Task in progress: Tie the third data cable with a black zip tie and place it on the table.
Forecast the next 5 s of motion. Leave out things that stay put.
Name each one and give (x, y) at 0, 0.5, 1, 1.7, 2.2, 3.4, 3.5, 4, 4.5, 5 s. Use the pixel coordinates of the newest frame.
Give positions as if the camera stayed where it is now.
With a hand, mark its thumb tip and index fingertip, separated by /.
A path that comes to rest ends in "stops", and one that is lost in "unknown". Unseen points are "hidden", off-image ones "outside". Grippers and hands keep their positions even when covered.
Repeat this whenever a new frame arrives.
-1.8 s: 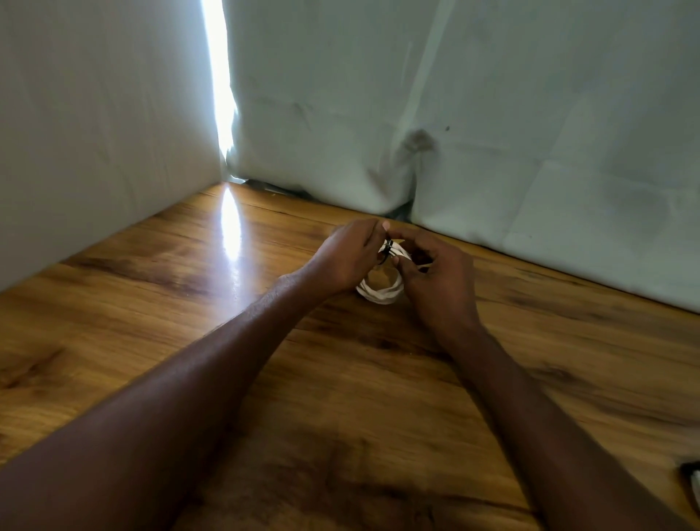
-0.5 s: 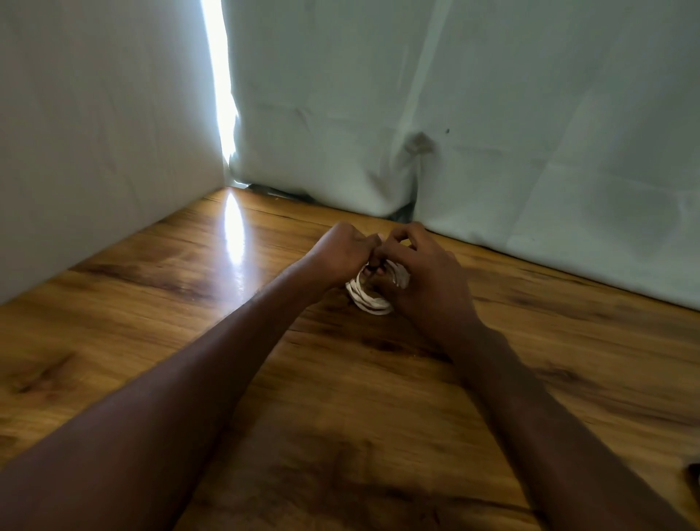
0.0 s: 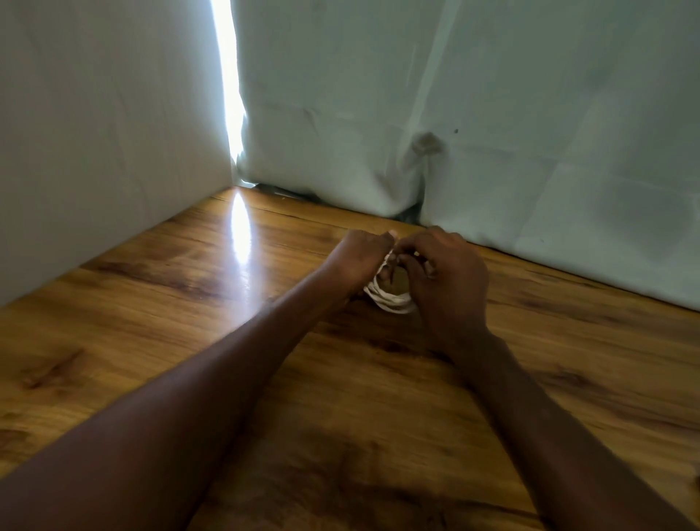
coiled white data cable: (390, 285) (411, 281) (412, 291) (418, 291) (409, 267) (392, 272) (395, 271) (411, 272) (404, 273) (403, 271)
black zip tie: (393, 261) (430, 236) (429, 243) (429, 266) (406, 240) (398, 239) (399, 245) (417, 246) (410, 251) (403, 248)
left hand: (396, 233)/(398, 261) (407, 242)/(416, 249) (416, 259)/(423, 264) (425, 277)/(434, 243) (401, 245)/(402, 239) (387, 249)/(397, 250) (394, 249)/(403, 246) (406, 246)/(413, 243) (404, 254)/(405, 253) (400, 252)/(401, 250)
right hand: (404, 255)/(399, 252) (427, 242)/(423, 246) (422, 245)/(421, 245) (427, 256)/(425, 259) (425, 236)/(414, 248) (398, 253)/(396, 247) (405, 251)/(403, 247) (428, 241)/(428, 239) (422, 244)/(420, 234) (419, 253)/(422, 253)

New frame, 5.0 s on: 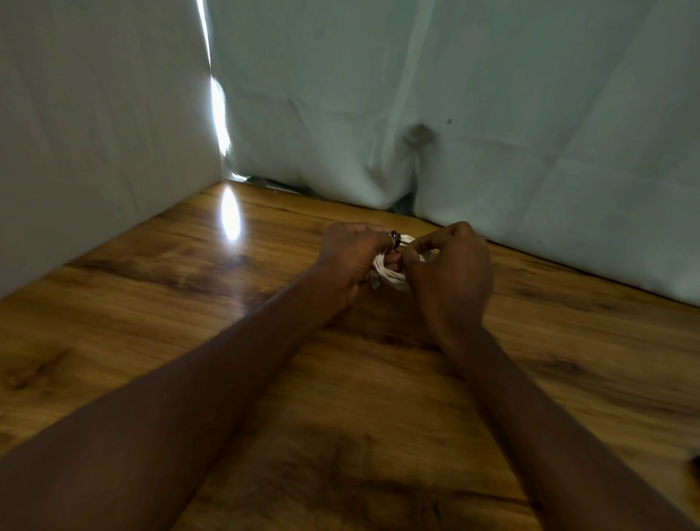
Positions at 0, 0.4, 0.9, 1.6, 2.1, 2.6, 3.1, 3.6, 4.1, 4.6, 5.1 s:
right hand: (411, 243)/(414, 243) (416, 247)/(420, 249) (405, 255)/(406, 243) (418, 240)/(419, 232) (419, 239)/(421, 234) (414, 242)/(417, 234) (417, 243)/(416, 236) (419, 244)/(416, 236) (419, 243)/(419, 233) (418, 238)/(418, 231) (432, 238)/(431, 234)

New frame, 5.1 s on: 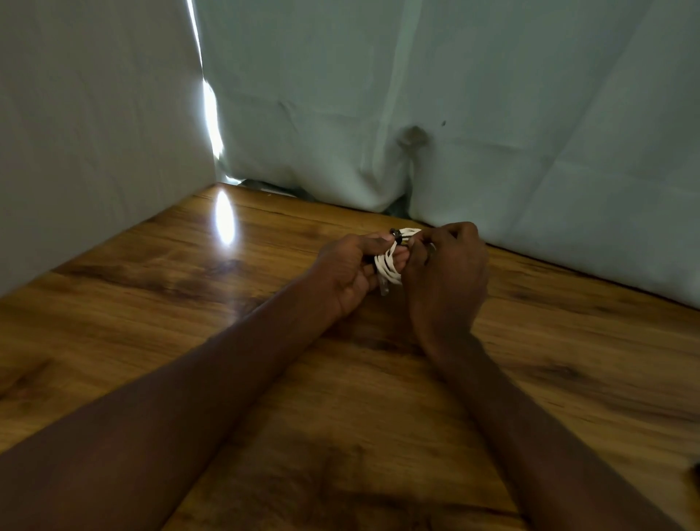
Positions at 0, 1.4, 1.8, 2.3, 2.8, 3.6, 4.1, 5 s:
coiled white data cable: (396, 257) (403, 251) (404, 257) (407, 271) (405, 274) (401, 269) (394, 267) (409, 287)
black zip tie: (397, 237) (398, 230) (405, 236) (410, 239) (412, 245) (398, 242) (393, 245) hidden
left hand: (387, 247)/(392, 241) (398, 242)/(395, 232) (400, 248)/(399, 235) (397, 236)/(405, 233) (399, 240)/(408, 239) (384, 238)/(392, 238) (381, 240)/(387, 242) (401, 249)/(408, 254)
right hand: (426, 242)/(426, 238) (411, 240)/(411, 236) (419, 238)/(419, 234) (416, 246)/(423, 249) (413, 250)/(426, 257) (420, 243)/(416, 237) (407, 240)/(403, 234) (419, 251)/(418, 254)

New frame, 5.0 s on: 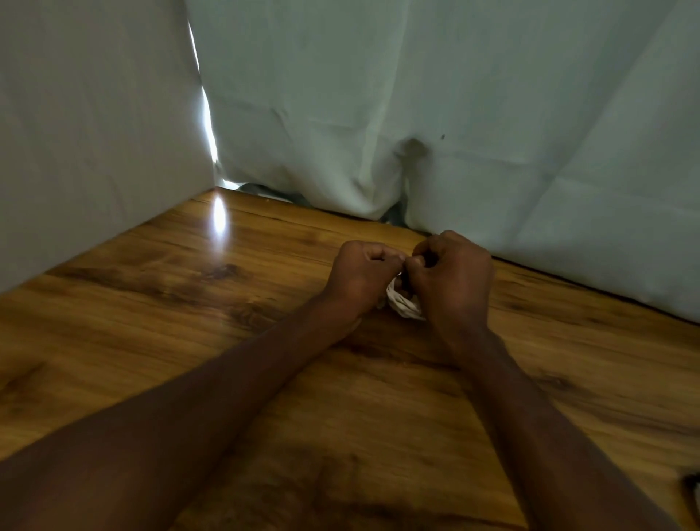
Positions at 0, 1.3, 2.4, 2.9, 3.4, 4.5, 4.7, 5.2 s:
coiled white data cable: (405, 296) (396, 282) (394, 280) (396, 283) (395, 281) (404, 287) stops
black zip tie: hidden (397, 255) (396, 252) (402, 255) (401, 255) (410, 259) stops
right hand: (415, 260)/(414, 263) (409, 260)/(403, 257) (404, 262)/(397, 248) (415, 256)/(408, 246) (402, 266)/(402, 253) (420, 264)/(415, 265) (425, 258)/(419, 261) (422, 267)/(421, 265)

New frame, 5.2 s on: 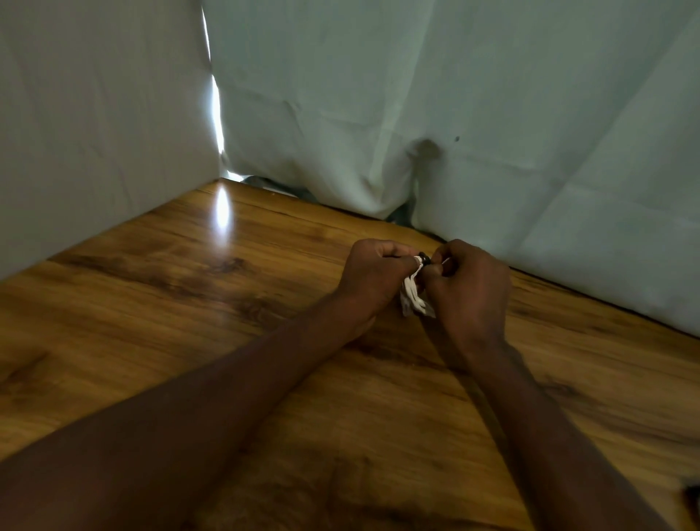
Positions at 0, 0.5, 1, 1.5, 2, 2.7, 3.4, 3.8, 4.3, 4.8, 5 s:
coiled white data cable: (416, 289) (417, 288) (418, 288) (416, 274) (421, 264) (418, 270) (416, 269) (418, 268) (423, 265) (417, 267) (419, 262)
black zip tie: (424, 259) (424, 257) (426, 256) (423, 247) (419, 240) (422, 244) (418, 242) (418, 244) (422, 237) (418, 236) (415, 236)
left hand: (414, 262)/(415, 256) (414, 261)/(417, 257) (417, 261)/(420, 250) (414, 251)/(418, 246) (409, 250)/(414, 243) (412, 252)/(417, 245) (406, 252)/(412, 245) (407, 253)/(414, 245) (407, 245)/(413, 236) (404, 245)/(412, 236) (402, 242)/(409, 230)
right hand: (432, 269)/(431, 267) (432, 264)/(430, 262) (438, 265)/(433, 261) (434, 250)/(432, 229) (438, 251)/(433, 238) (439, 252)/(432, 236) (434, 246)/(428, 233) (432, 248)/(428, 236) (432, 245)/(441, 230) (428, 242)/(428, 236) (440, 234)/(416, 237)

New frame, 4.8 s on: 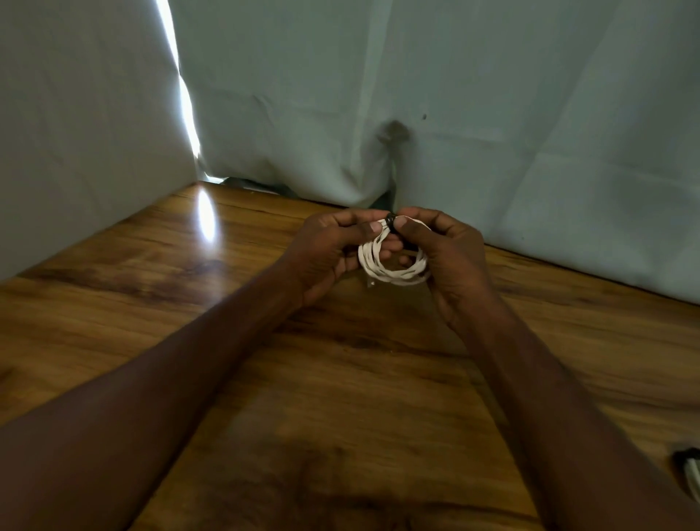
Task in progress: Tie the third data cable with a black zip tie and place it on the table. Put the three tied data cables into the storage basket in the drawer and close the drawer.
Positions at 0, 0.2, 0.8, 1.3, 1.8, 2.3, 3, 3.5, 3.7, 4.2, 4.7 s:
coiled white data cable: (393, 253) (396, 247) (388, 240) (396, 234) (394, 232) (376, 296) (383, 307) (561, 513) outside outside hidden
black zip tie: (390, 221) (389, 222) (394, 212) (400, 204) (385, 207) (355, 283) (352, 292) (511, 450) (608, 516) (607, 504) outside
left hand: (377, 231)/(386, 222) (375, 229)/(383, 216) (372, 213)/(393, 222) (373, 211)/(385, 211) (365, 213)/(376, 215) (358, 254)/(361, 257) (369, 302)/(349, 296) (512, 460)/(517, 450) (608, 523)/(613, 511) (615, 514)/(610, 491) unknown
right hand: (401, 226)/(401, 220) (414, 217)/(392, 223) (421, 223)/(410, 220) (429, 212)/(418, 215) (411, 224)/(413, 207) (386, 267)/(380, 245) (438, 283)/(427, 282) outside outside outside unknown

